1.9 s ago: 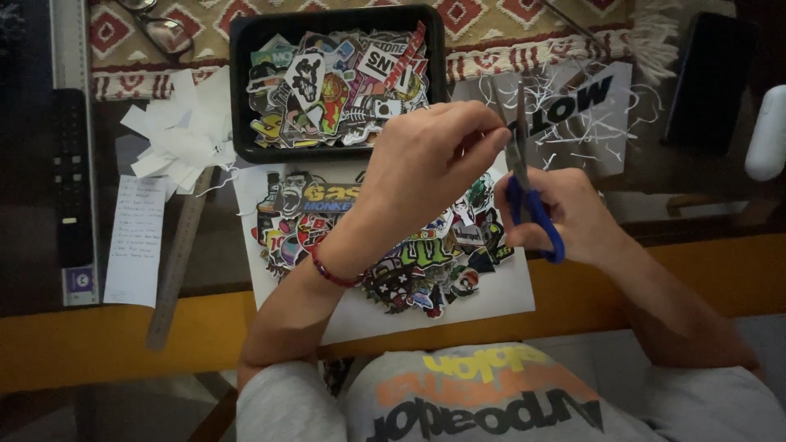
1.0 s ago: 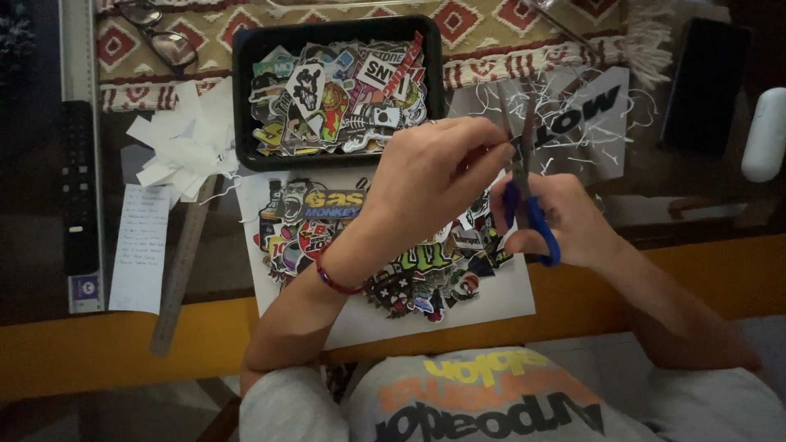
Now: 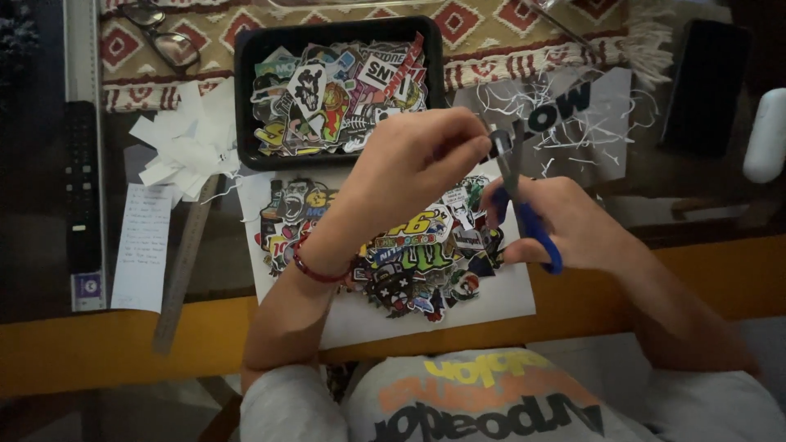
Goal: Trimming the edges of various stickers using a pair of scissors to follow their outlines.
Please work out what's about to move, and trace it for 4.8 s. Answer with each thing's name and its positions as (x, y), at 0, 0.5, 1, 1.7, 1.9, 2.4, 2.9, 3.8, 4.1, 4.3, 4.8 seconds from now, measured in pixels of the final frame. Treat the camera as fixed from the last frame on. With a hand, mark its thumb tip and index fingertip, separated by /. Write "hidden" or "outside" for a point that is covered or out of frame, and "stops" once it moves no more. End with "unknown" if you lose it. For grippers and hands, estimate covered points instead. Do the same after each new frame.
black MOTUL lettering sticker: (536, 124) (539, 140) (543, 139) (538, 137) (534, 136) (541, 144) (541, 143) (547, 136) stops
left hand: (485, 144)/(478, 155) (493, 152)/(481, 167) (494, 150)/(481, 165) (493, 150)/(481, 163) (495, 152)/(480, 167) (493, 154)/(477, 170) (495, 155)/(476, 172) (502, 156)/(490, 166) (503, 158)/(488, 181) (509, 159)/(490, 180) (513, 162)/(495, 174)

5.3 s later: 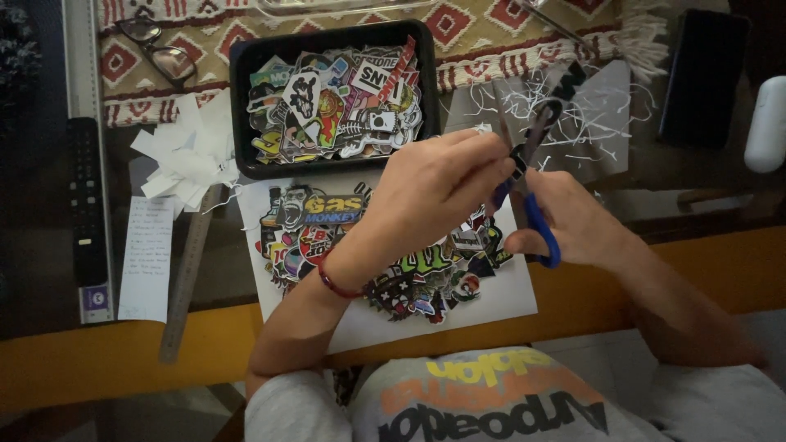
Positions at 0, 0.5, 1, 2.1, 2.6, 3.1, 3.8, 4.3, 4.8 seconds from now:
blue-handled scissors: (518, 183) (631, 119) (642, 142) (663, 130) (659, 148) (660, 190) (590, 177) (571, 182) (675, 121)
black MOTUL lettering sticker: (537, 131) (542, 103) (562, 124) (561, 148) (567, 148) (536, 115) (550, 131) (544, 139) (560, 127)
left hand: (506, 164)/(489, 178) (504, 156)/(496, 171) (521, 163)/(515, 171) (520, 180)/(528, 176) (521, 163)/(527, 171) (504, 147)/(504, 152) (524, 171)/(521, 171) (524, 168)/(519, 169) (520, 160)/(518, 163)
right hand: (508, 248)/(495, 208) (544, 159)/(565, 128) (541, 169)/(585, 130) (566, 162)/(610, 117) (561, 160)/(613, 128) (571, 161)/(620, 154) (545, 180)/(567, 153) (523, 173)/(560, 149) (562, 145)/(634, 101)

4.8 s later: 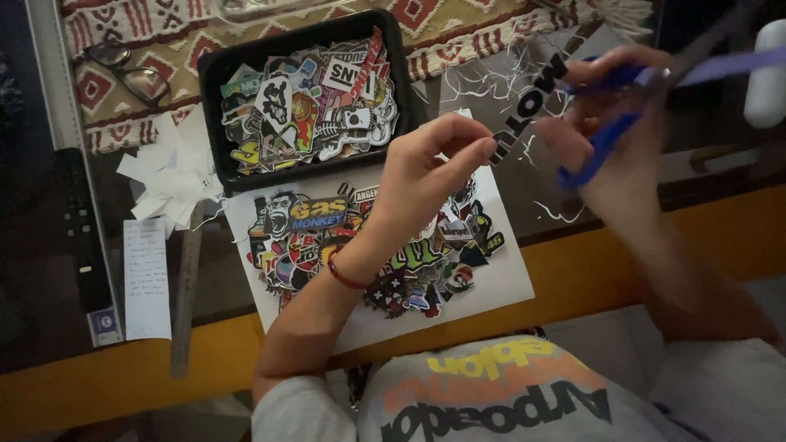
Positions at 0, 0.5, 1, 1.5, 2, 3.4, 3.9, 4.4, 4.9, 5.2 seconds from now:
blue-handled scissors: (651, 88) (688, 61) (683, 52) (669, 74) (519, 128) (516, 140) (522, 137) (514, 139) stops
black MOTUL lettering sticker: (529, 108) (568, 85) (574, 72) (569, 83) (482, 101) (485, 113) stops
left hand: (492, 148)/(491, 150) (492, 149)/(489, 147) (532, 96)/(539, 90) (539, 120)/(545, 119) (462, 121)/(462, 138) (478, 126)/(475, 141) (489, 134)/(491, 144) (487, 133)/(488, 141) (487, 133)/(482, 144) (486, 131)/(485, 138)
right hand: (537, 125)/(606, 71) (573, 92)/(630, 54) (574, 83)/(633, 45) (565, 92)/(623, 64) (492, 194)/(483, 146) (501, 211)/(484, 162) (506, 211)/(500, 171) (501, 215)/(489, 181) (502, 215)/(489, 173) (500, 214)/(495, 180)

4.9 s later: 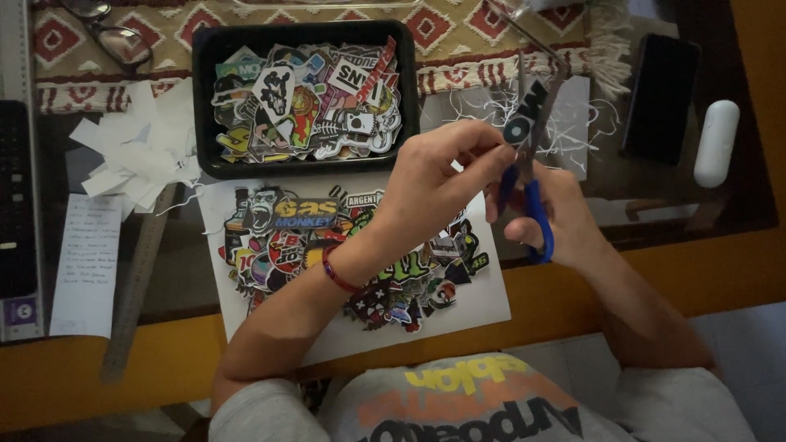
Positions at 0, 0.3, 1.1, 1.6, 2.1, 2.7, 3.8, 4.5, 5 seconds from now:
blue-handled scissors: (524, 166) (524, 164) (524, 161) (515, 165) (502, 178) stops
black MOTUL lettering sticker: (515, 134) (514, 132) (507, 128) (501, 132) (485, 142) stops
left hand: (510, 154)/(502, 164) (509, 153)/(504, 159) (497, 149)/(499, 144) (492, 137)/(491, 143) (476, 140)/(467, 151) (474, 147)/(461, 160) stops
right hand: (510, 235)/(491, 194) (509, 234)/(498, 202) (507, 234)/(503, 205) (499, 237)/(495, 211) (492, 248)/(478, 208) (495, 251)/(480, 210) (497, 251)/(477, 209) (491, 250)/(483, 217) (489, 243)/(486, 218)

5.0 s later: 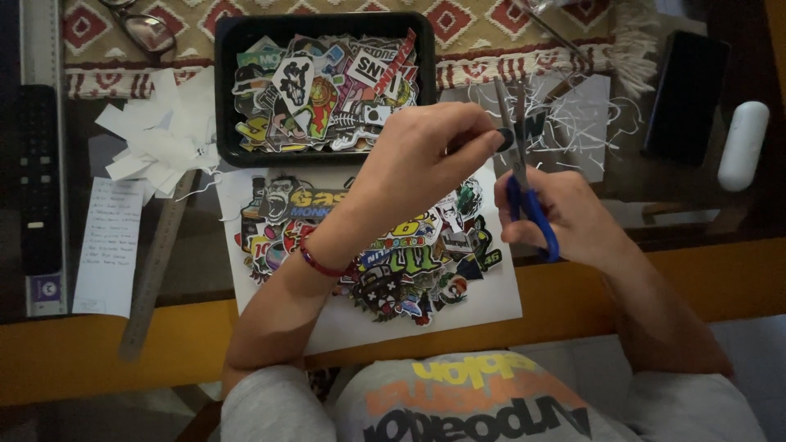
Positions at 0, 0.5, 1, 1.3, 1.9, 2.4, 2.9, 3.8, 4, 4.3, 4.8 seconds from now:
blue-handled scissors: (518, 169) (518, 173) (528, 168) (528, 167) (527, 166) (522, 168) (613, 135) (589, 149) (527, 164) stops
black MOTUL lettering sticker: (505, 139) (507, 129) (521, 145) (521, 145) (519, 146) (516, 151) (507, 157) (511, 159) (509, 139) stops
left hand: (496, 137)/(482, 152) (499, 129)/(492, 137) (516, 146)/(506, 158) (515, 147)/(507, 158) (512, 148)/(501, 161) (508, 158)/(504, 160) (513, 157)/(514, 156) (515, 159)/(512, 167) (494, 144)/(484, 157) stops
right hand: (505, 239)/(502, 213) (506, 246)/(491, 202) (515, 236)/(497, 202) (516, 238)/(498, 202) (514, 238)/(502, 200) (505, 235)/(500, 199) (539, 167)/(563, 137) (522, 173)/(533, 147) (502, 219)/(496, 177) (504, 234)/(491, 185) (511, 232)/(494, 190)

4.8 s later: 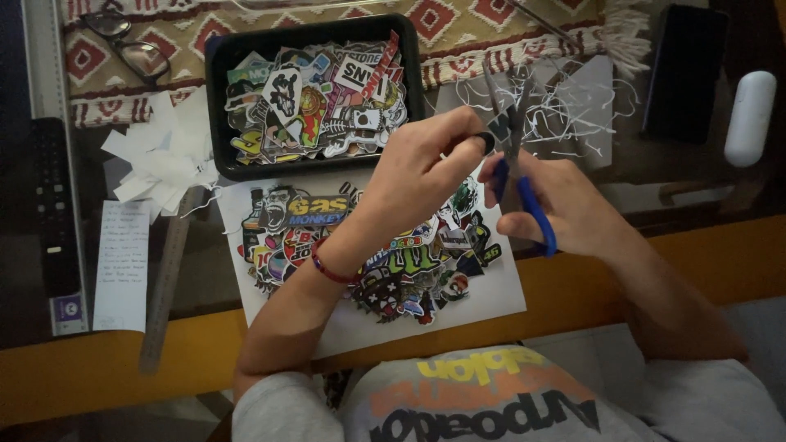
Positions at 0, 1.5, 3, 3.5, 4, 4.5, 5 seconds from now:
blue-handled scissors: (512, 163) (510, 172) stops
black MOTUL lettering sticker: (489, 139) (487, 125) (475, 148) (478, 147) (482, 144) (487, 140) (496, 133)
left hand: (472, 142)/(466, 159) (477, 133)/(482, 135) (481, 146)/(481, 156) (480, 147)/(482, 156) (481, 147)/(481, 158) (482, 147)/(485, 155) (486, 141)/(490, 153)
right hand: (501, 227)/(486, 186) (495, 241)/(485, 202) (491, 252)/(482, 201) (493, 252)/(484, 203) (486, 250)/(483, 211) (485, 239)/(483, 208) (487, 244)/(481, 196)

